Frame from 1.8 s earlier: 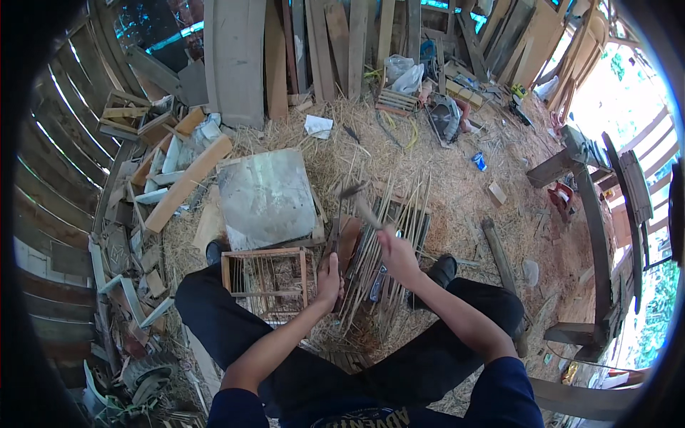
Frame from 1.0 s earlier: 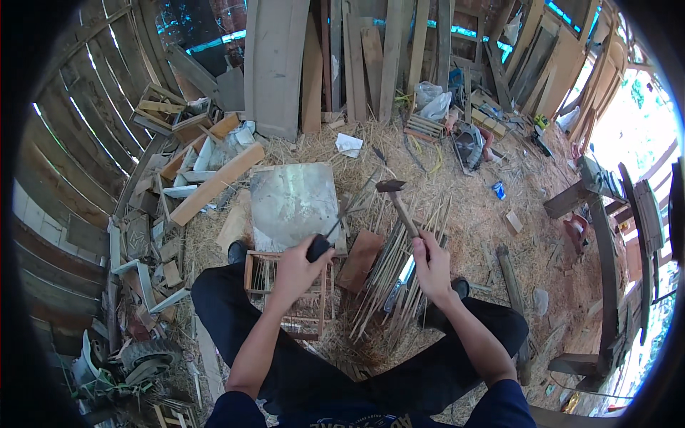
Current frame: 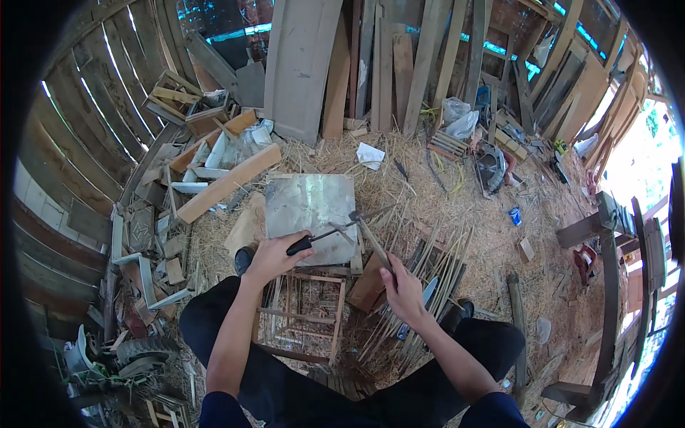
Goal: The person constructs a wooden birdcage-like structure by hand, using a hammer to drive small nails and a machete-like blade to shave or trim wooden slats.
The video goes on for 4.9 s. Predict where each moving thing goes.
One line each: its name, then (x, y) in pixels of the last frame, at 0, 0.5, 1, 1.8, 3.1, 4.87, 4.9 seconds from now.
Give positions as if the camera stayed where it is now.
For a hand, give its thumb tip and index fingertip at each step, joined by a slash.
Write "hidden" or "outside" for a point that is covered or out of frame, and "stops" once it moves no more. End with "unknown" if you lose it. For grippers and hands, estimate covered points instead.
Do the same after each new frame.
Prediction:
wooden-handled hammer: (372, 241) (369, 239) (386, 249) (400, 239) (433, 268) (444, 274) (444, 274)
black-handled machete: (340, 229) (337, 229) (334, 225) (348, 227) (376, 237) (386, 215) (385, 212)
wide bamboo slat: (341, 231) (339, 234) (336, 226) (352, 223) (354, 233) (383, 236) (382, 235)
left hand: (312, 254)/(307, 233) (310, 254)/(301, 237) (313, 247)/(303, 234) (329, 247)/(319, 232) (350, 275)/(349, 279) (389, 309)/(387, 282) (389, 314)/(392, 290)
right hand: (383, 271)/(388, 256) (379, 271)/(386, 256) (387, 270)/(393, 254) (394, 266)/(400, 254) (431, 291)/(438, 286) (395, 291)/(407, 268) (398, 289)/(411, 265)

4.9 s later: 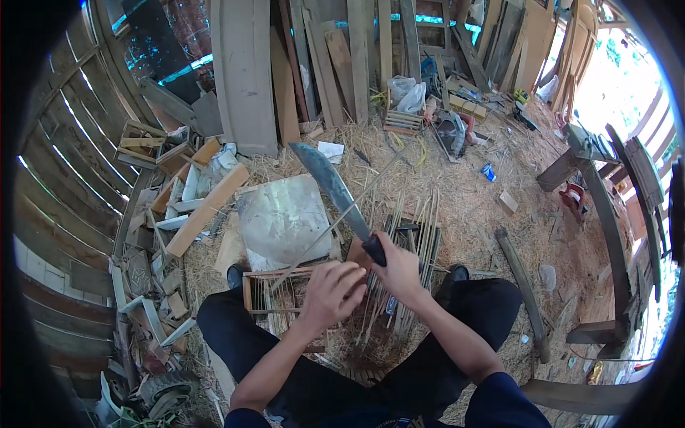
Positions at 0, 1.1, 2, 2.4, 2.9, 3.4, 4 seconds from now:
black-handled machete: (338, 195) (327, 229) (319, 212) (319, 203) (330, 211) (336, 231) (328, 226)
wide bamboo slat: (341, 216) (381, 217) (355, 200) (351, 193) (370, 211) (374, 227) (377, 205)
left hand: (362, 289)/(357, 264) (355, 286)/(348, 293) (341, 269)/(338, 268) (341, 258)/(335, 270) (338, 273)/(326, 281) (342, 292)/(337, 300) (337, 270)/(341, 294)
right hand: (371, 264)/(376, 238) (372, 268)/(382, 260) (355, 250)/(364, 240) (356, 244)/(365, 232) (377, 248)/(384, 235) (389, 261)/(395, 248) (380, 254)/(389, 242)

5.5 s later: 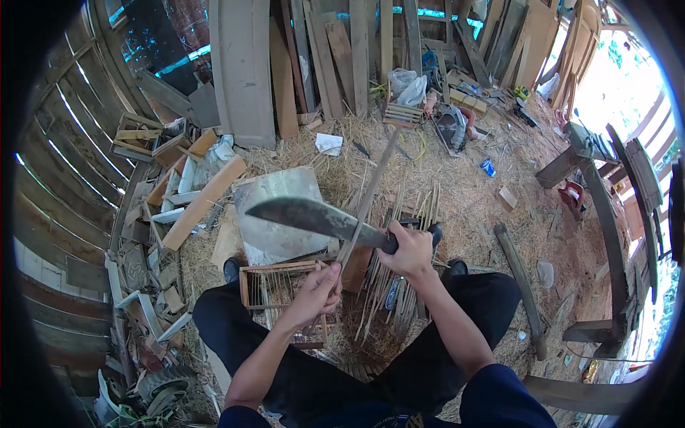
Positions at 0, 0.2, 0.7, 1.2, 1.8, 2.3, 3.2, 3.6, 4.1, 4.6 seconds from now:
black-handled machete: (323, 220) (347, 216) (349, 223) (350, 246) (333, 227) (315, 198) (414, 167) (412, 225) (396, 235) (403, 242)
wide bamboo slat: (363, 212) (376, 226) (352, 271) (360, 277) (351, 269) (330, 255) (308, 259) (314, 266) (323, 273) (323, 266)
thin bamboo splint: hidden hidden hidden hidden hidden (317, 229) (328, 250) (334, 255) (336, 255) (333, 248)
left hand: (334, 265)/(335, 292) (338, 279)/(338, 304) (336, 282)/(355, 301) (347, 289)/(343, 308) (343, 282)/(342, 302) (323, 250)/(332, 272) (327, 269)/(327, 278) (326, 272)/(332, 275) (331, 267)/(337, 266) (329, 260)/(337, 260)
right hand: (381, 244)/(390, 233) (401, 240)/(410, 228) (405, 245)/(414, 240) (388, 276)/(401, 263) (373, 259)/(381, 246) (351, 238)/(362, 225) (410, 221)/(422, 224) (406, 265)/(424, 240) (377, 274)/(397, 255) (376, 280)/(392, 260)

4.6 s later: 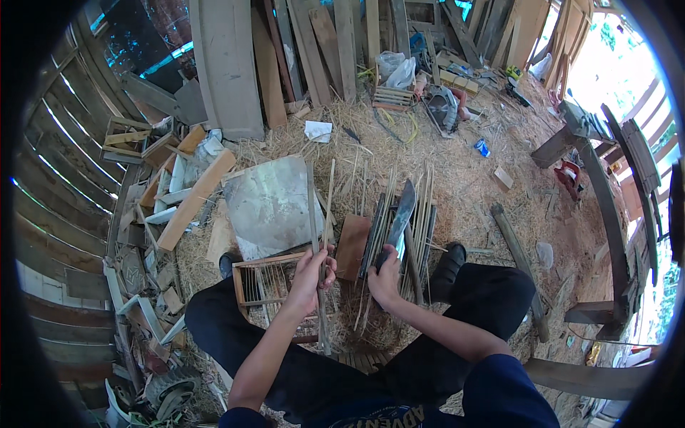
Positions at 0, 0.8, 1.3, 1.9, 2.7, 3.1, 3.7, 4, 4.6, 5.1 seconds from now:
wide bamboo slat: (317, 257) (325, 261) (337, 258) (353, 258) (343, 258) (345, 255) (389, 209) (388, 206) (352, 248) (327, 248)
thin bamboo splint: (325, 238) (339, 242) (346, 241) (427, 236) (423, 222) hidden hidden hidden hidden hidden
left hand: (322, 250)/(330, 249) (335, 256)/(340, 255) (346, 255)/(353, 254) (353, 251)/(366, 255) (343, 250)/(353, 256) (349, 248)/(352, 254) (356, 271)/(364, 267) (346, 269)/(352, 250) (342, 285)/(349, 262) (322, 251)/(331, 243)
right hand: (372, 268)/(387, 246) (366, 272)/(382, 253) (352, 274)/(351, 270) (425, 232)/(426, 232) (412, 248)/(420, 239) (373, 258)/(372, 248) (395, 195)/(389, 201) (385, 203)/(382, 212) (361, 209)/(351, 223) (370, 256)/(382, 237)

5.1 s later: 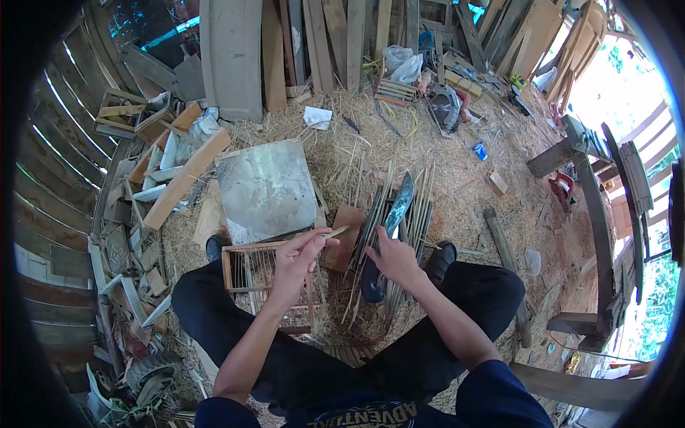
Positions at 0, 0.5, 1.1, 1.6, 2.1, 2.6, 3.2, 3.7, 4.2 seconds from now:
black-handled machete: (392, 223) (393, 224) (406, 219) (380, 199) (347, 207) (345, 211) (343, 210) (348, 203) (364, 205)
wide bamboo slat: (326, 236) (324, 240) (328, 234) (339, 233) (340, 231) (340, 232) (341, 232) (346, 232) hidden
left hand: (321, 239)/(330, 231) (337, 240)/(336, 228) (331, 240)/(330, 227) (342, 235)/(338, 228) (339, 236)/(338, 224) (340, 239)/(344, 228) (343, 239)/(343, 229) (347, 236)/(348, 223) (354, 251)/(354, 238)
right hand: (365, 248)/(378, 230) (362, 272)/(381, 230) (377, 267)/(401, 240) (366, 265)/(379, 241) (351, 276)/(363, 250) (348, 278)/(360, 251) (349, 276)/(361, 250) (355, 267)/(362, 248) (373, 250)/(367, 239)

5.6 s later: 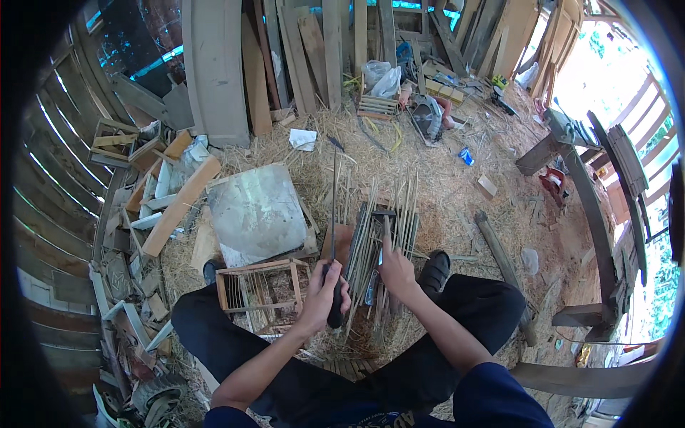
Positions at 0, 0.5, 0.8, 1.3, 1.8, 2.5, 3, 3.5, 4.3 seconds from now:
wooden-handled hammer: (387, 238) (368, 207) (358, 208) (345, 215) stops
right hand: (382, 265)/(386, 237) (368, 243)/(375, 224) (339, 242)/(354, 229) (331, 245)/(346, 233) (334, 245)/(343, 231) (337, 245)/(344, 229) (336, 241)/(345, 229) (337, 240)/(346, 230) (353, 238)/(355, 227)

